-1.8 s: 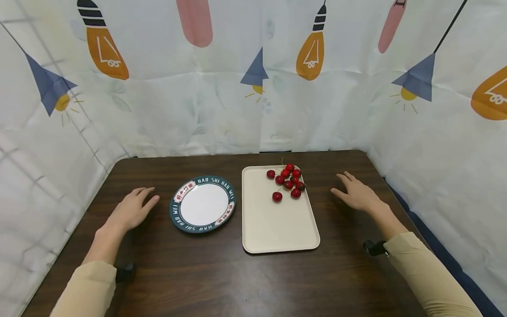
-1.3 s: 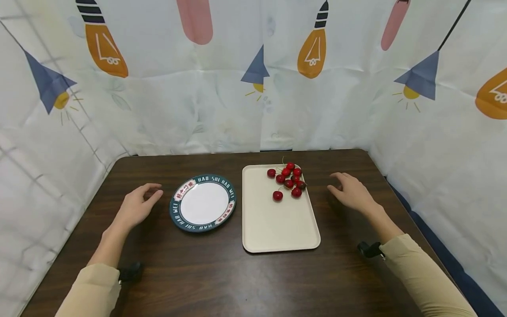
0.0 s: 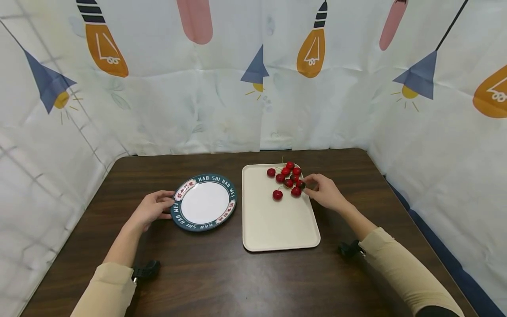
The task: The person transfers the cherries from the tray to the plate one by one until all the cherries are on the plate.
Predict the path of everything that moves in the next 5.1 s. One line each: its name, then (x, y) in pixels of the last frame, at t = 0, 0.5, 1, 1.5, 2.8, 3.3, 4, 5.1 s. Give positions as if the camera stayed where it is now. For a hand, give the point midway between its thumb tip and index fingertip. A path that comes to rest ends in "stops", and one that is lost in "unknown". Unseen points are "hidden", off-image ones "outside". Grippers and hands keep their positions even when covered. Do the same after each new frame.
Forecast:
dark red cherry: (301, 184) (300, 185) (298, 186) (299, 183) (274, 188) (261, 189) (240, 198) (222, 214)
right hand: (297, 188) (293, 186) (291, 189) (292, 187) (268, 185) (253, 193) (230, 201) (214, 209)

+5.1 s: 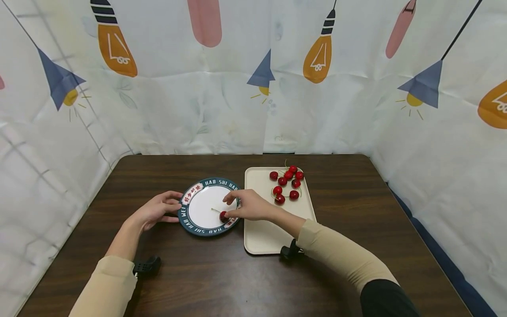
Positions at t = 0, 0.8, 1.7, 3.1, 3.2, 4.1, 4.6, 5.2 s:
red cherry: (294, 195) (294, 195) (294, 195) (294, 195) (293, 196) (294, 193) (290, 189) (273, 191)
right hand: (216, 210) (247, 205) (279, 196) (286, 197) (285, 197) (285, 195) (281, 192) (264, 194)

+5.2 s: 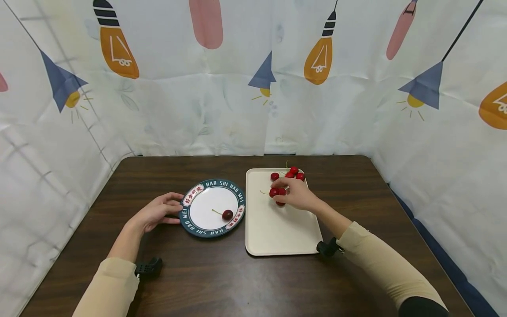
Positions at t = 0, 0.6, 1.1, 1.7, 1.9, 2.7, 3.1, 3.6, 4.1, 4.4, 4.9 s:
red cherry: (274, 192) (257, 198) (244, 203) (226, 203) stops
right hand: (265, 195) (247, 201) (234, 206) (235, 204) (242, 202) (266, 198) (274, 194) (275, 192) (273, 196) (272, 198) (271, 200)

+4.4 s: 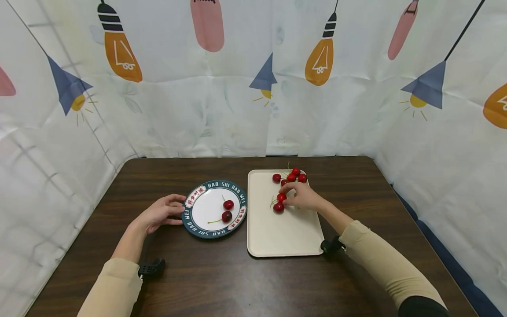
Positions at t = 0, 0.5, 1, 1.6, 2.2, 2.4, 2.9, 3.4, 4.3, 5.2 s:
bright red cherry: (281, 197) (281, 198) (284, 195) (276, 191) (258, 195) (254, 195) (245, 200) (238, 204) (235, 209) (235, 209)
right hand: (274, 199) (273, 201) (275, 197) (268, 193) (249, 197) (245, 198) (234, 202) (228, 206) (240, 201) (267, 201)

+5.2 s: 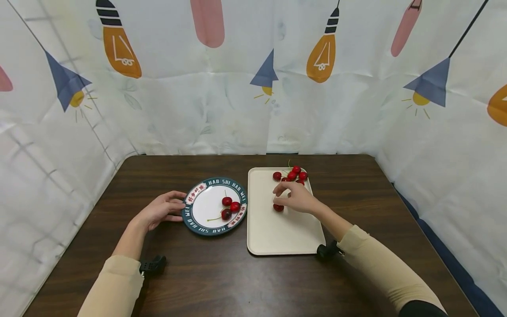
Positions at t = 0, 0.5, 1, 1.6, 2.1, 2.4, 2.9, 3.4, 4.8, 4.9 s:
red cherry: (278, 207) (278, 206) (279, 206) (276, 204) (270, 201) (264, 201) (251, 203) (237, 208) (206, 218) (206, 218)
right hand: (267, 199) (271, 205) (270, 209) (267, 208) (261, 204) (255, 204) (242, 207) (227, 211) (223, 211) (228, 210)

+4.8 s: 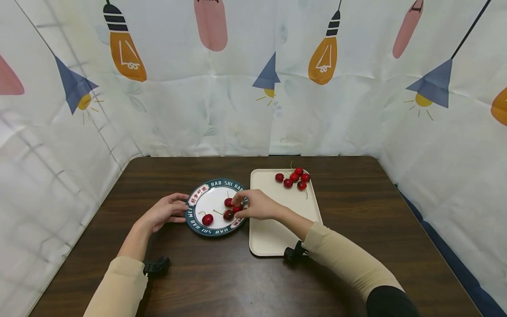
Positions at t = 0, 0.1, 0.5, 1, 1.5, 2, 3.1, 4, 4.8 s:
deep red cherry: (302, 186) (302, 186) (302, 186) (302, 186) (302, 186) (302, 186) (301, 186) (298, 187) (279, 187)
right hand: (225, 212) (230, 210) (248, 204) (267, 197) (280, 193) (290, 188) (294, 185) (289, 190) (270, 190)

